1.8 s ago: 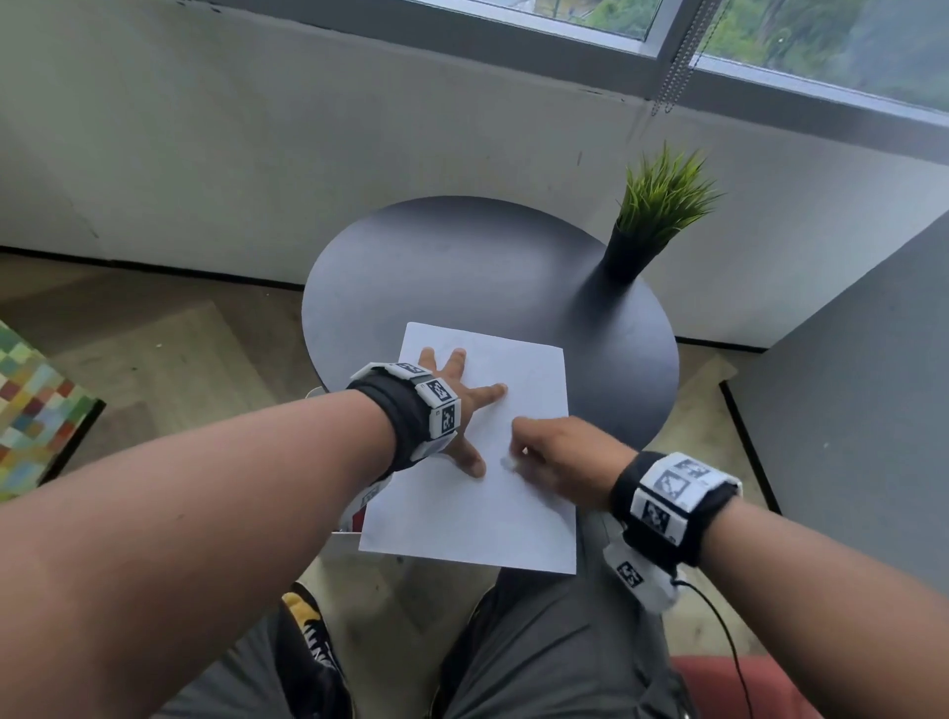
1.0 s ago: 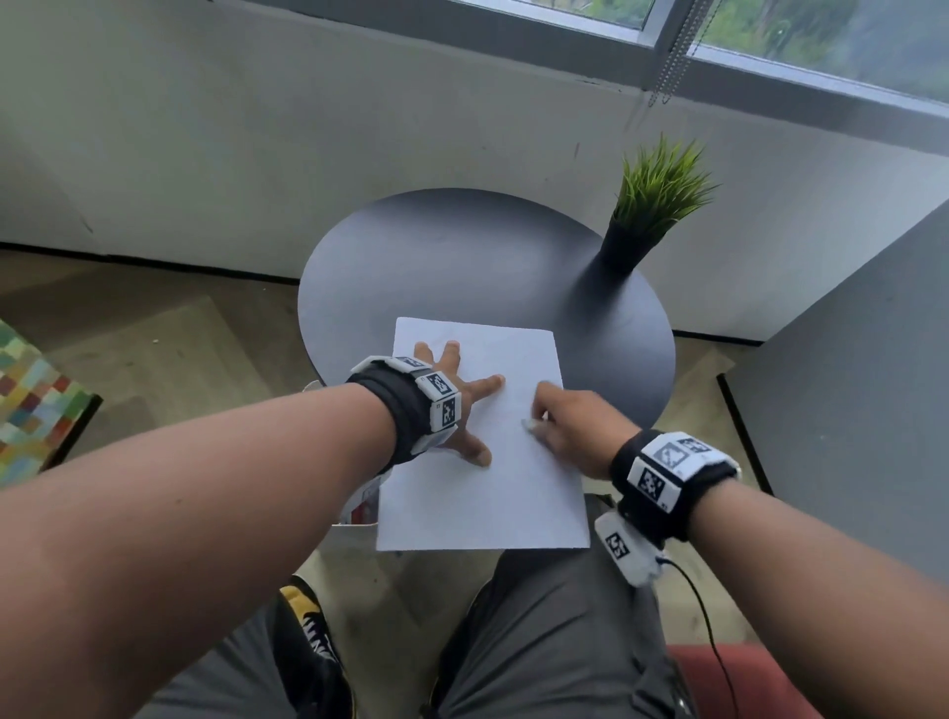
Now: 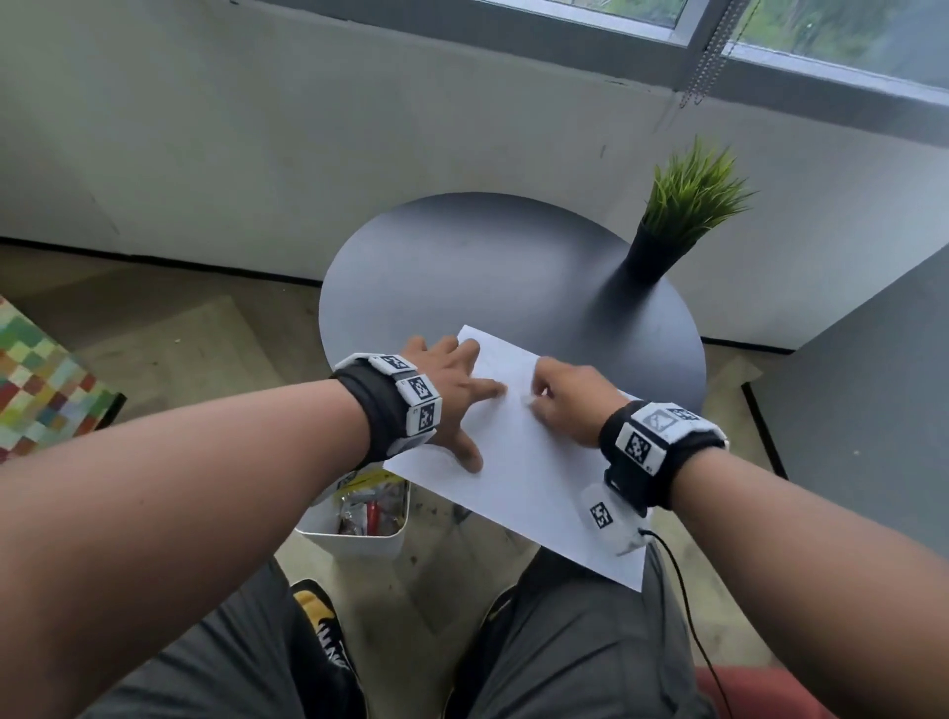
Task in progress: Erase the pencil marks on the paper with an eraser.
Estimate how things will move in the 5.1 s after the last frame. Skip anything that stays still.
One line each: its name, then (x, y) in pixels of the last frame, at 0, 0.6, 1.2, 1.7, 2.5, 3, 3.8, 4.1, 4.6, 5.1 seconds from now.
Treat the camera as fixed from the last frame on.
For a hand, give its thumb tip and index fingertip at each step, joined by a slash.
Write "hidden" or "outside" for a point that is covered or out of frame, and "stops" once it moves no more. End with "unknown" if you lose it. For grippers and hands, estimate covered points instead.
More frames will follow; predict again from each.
white sheet of paper: (528, 448) (531, 450) (531, 450) (531, 450) (531, 450) (531, 450) (531, 450) (527, 477) (519, 484) (512, 485)
small white eraser: (529, 400) hidden hidden (510, 416) (495, 421) (509, 429) hidden hidden hidden hidden
left hand: (485, 468)/(503, 386) (477, 474)/(508, 377) (481, 472)/(508, 376) (479, 477)/(507, 374) (479, 483)/(507, 374) (480, 479)/(508, 374) (479, 479)/(497, 386) (498, 462)/(486, 402) (477, 481)/(504, 372) (465, 479)/(507, 374)
right hand: (531, 401)/(539, 396) (494, 440)/(497, 438) (509, 426)/(511, 423) (509, 412)/(517, 410) (494, 419)/(497, 418) (513, 425)/(520, 423) (502, 445)/(501, 428) (542, 411)/(541, 409) (521, 383)/(527, 380) (499, 438)/(497, 435)

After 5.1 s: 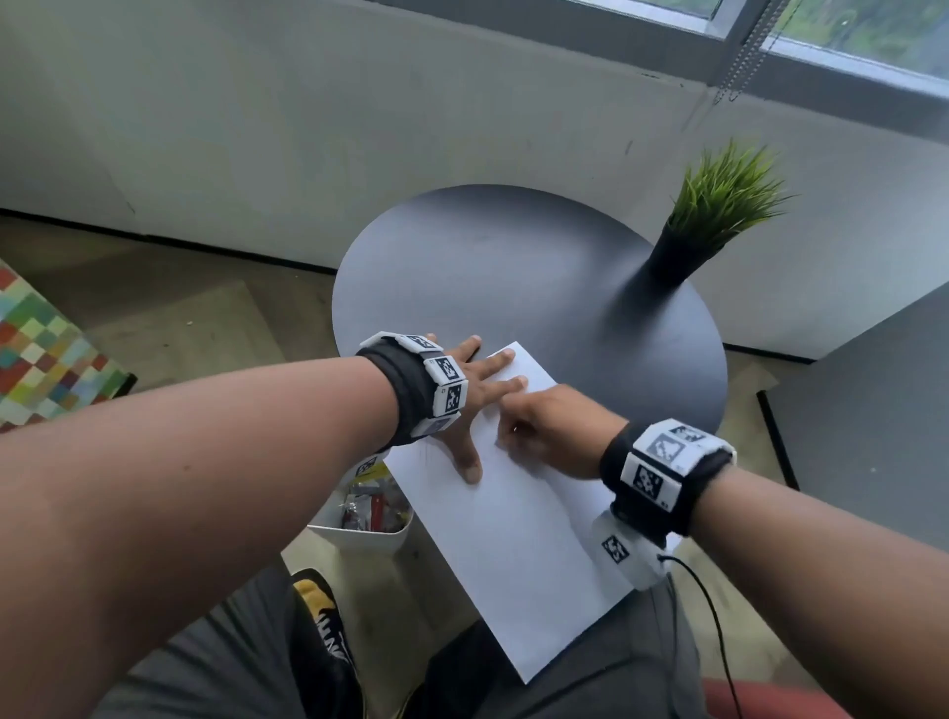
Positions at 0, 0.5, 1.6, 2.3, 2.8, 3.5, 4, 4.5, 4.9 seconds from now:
white sheet of paper: (523, 491) (520, 485) (522, 482) (558, 463) (555, 464) (569, 476) stops
small white eraser: hidden hidden hidden hidden (487, 393) (491, 416) (499, 408) (507, 400) (513, 394)
left hand: (475, 482)/(522, 375) (471, 478)/(526, 377) (469, 479)/(525, 378) (480, 448)/(482, 358) (483, 461)/(470, 356) (496, 464)/(471, 363) (490, 472)/(475, 367) stops
right hand: (512, 441)/(509, 438) (541, 401)/(545, 400) (516, 457)/(510, 457) (591, 400)/(591, 401) (488, 390)/(489, 386) (499, 409)/(496, 407) (503, 389)/(504, 388) (502, 416)/(500, 418) (520, 389)/(522, 391)

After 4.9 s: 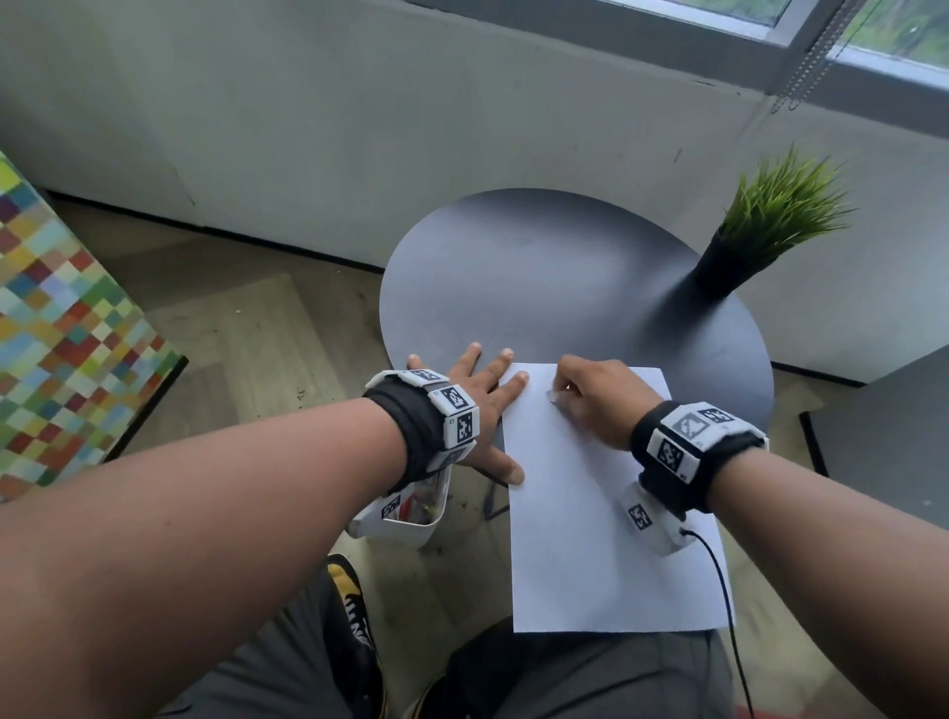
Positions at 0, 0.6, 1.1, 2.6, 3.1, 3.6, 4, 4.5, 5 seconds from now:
white sheet of paper: (602, 485) (602, 485) (605, 490) (600, 505) (598, 509) (601, 511) (596, 512) (586, 517) (580, 521)
small white eraser: (553, 396) (520, 425) hidden (551, 384) (560, 386) (568, 389) (562, 396) (554, 406) (546, 416)
left hand: (525, 479)/(521, 372) (527, 475)/(516, 367) (533, 459)/(509, 363) (525, 462)/(507, 363) (523, 463)/(509, 363) (536, 469)/(530, 375) (530, 473)/(530, 374) (520, 470)/(528, 373) (516, 472)/(529, 372)
right hand: (560, 391)/(562, 393) (527, 419)/(525, 419) (514, 404)/(513, 403) (556, 381)/(559, 381) (538, 417)/(539, 417) (570, 384)/(576, 385) (552, 387)/(553, 387) (552, 429)/(549, 428) (555, 411)/(556, 409)

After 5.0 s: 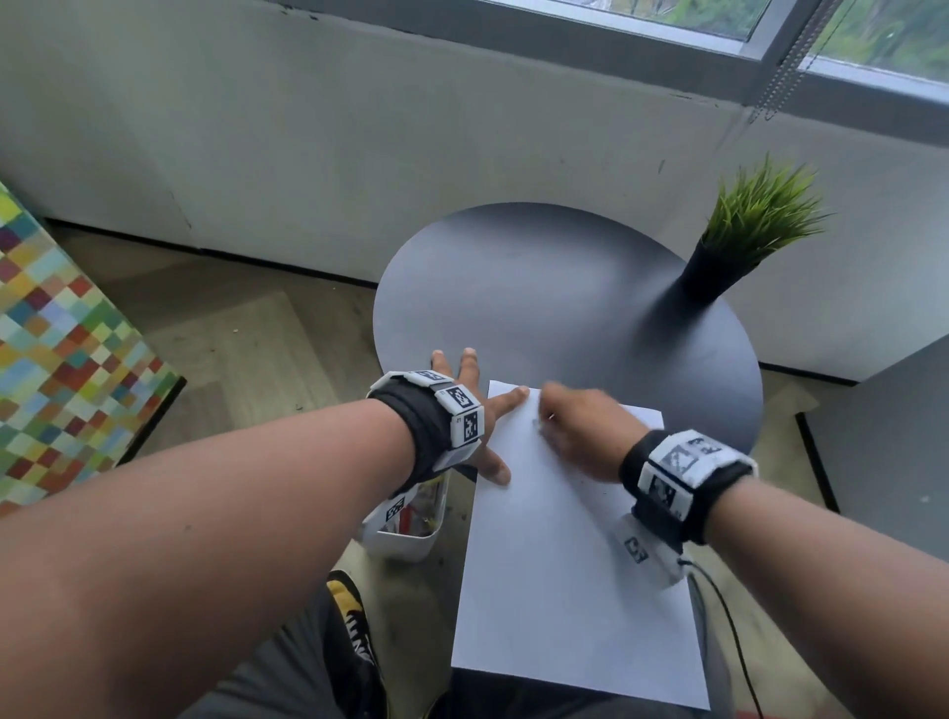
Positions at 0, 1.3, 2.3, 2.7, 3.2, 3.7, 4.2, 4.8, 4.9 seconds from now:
white sheet of paper: (575, 528) (576, 524) (571, 502) (559, 479) (548, 464) (552, 462) (552, 462) (502, 439) (487, 423)
small white eraser: (538, 424) (579, 410) (618, 433) (625, 421) (629, 419) (630, 418) (628, 418) (645, 406) (645, 406)
left hand: (511, 480)/(521, 382) (543, 491)/(536, 394) (537, 472)/(522, 379) (614, 578)/(642, 511) (560, 457)/(537, 379) (627, 539)/(633, 461) (562, 425)/(538, 363) (537, 462)/(550, 422) (538, 468)/(537, 433)
right hand: (547, 419)/(548, 417) (586, 407)/(589, 411) (614, 430)/(624, 430) (624, 418)/(626, 417) (635, 416)/(628, 412) (636, 419)/(629, 412) (638, 415)/(630, 412) (641, 403)/(644, 396) (642, 404)/(643, 401)

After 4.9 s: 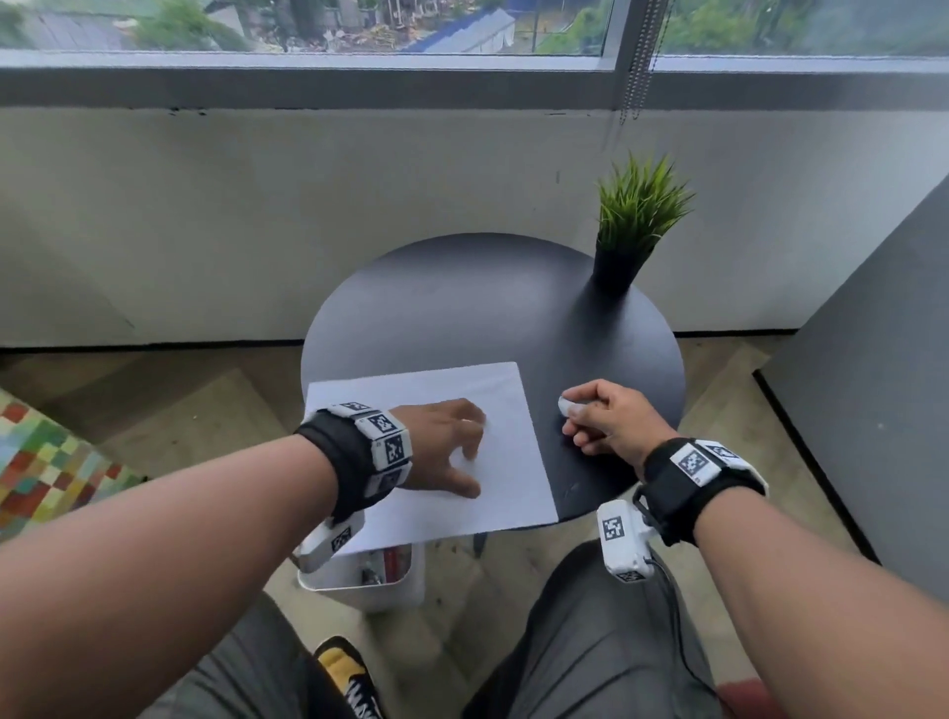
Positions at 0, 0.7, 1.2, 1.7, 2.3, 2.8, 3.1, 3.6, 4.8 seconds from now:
white sheet of paper: (421, 457) (420, 433) (419, 434) (421, 432) (421, 432) (421, 432) (421, 432) (422, 421) (424, 417)
small white eraser: (568, 405) (492, 420) (484, 434) hidden hidden (521, 432) (520, 443) (512, 435) hidden
left hand: (475, 489)/(472, 455) (474, 492)/(473, 395) (481, 508)/(473, 396) (486, 508)/(483, 397) (486, 513)/(495, 403) (487, 512)/(502, 404) (490, 513)/(505, 404) (490, 492)/(492, 403) (482, 501)/(484, 399)
right hand: (563, 404)/(566, 400) (491, 415)/(499, 406) (486, 433)/(488, 425) (491, 452)/(494, 448) (489, 468)/(485, 465) (520, 430)/(523, 427) (520, 440)/(520, 435) (511, 437)/(522, 433) (491, 440)/(486, 437)

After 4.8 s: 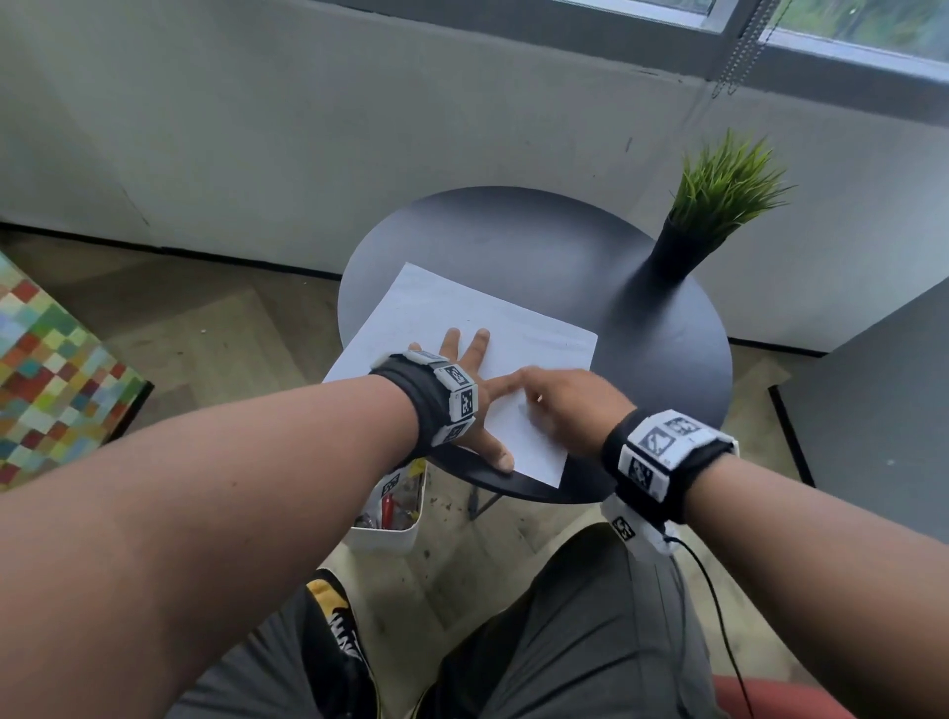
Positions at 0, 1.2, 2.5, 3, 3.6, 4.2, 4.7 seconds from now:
small white eraser: hidden (554, 415) (535, 433) (550, 432) (533, 434) (528, 433) (523, 433)
left hand: (513, 467)/(528, 365) (515, 469)/(532, 364) (507, 465)/(532, 364) (511, 466)/(536, 366) (508, 465)/(535, 367) (506, 465)/(531, 369) (497, 453)/(511, 369)
right hand: (533, 408)/(527, 403) (553, 413)/(560, 408) (535, 430)/(539, 425) (549, 428)/(556, 423) (538, 436)/(543, 427) (523, 434)/(526, 424) (523, 430)/(531, 423)

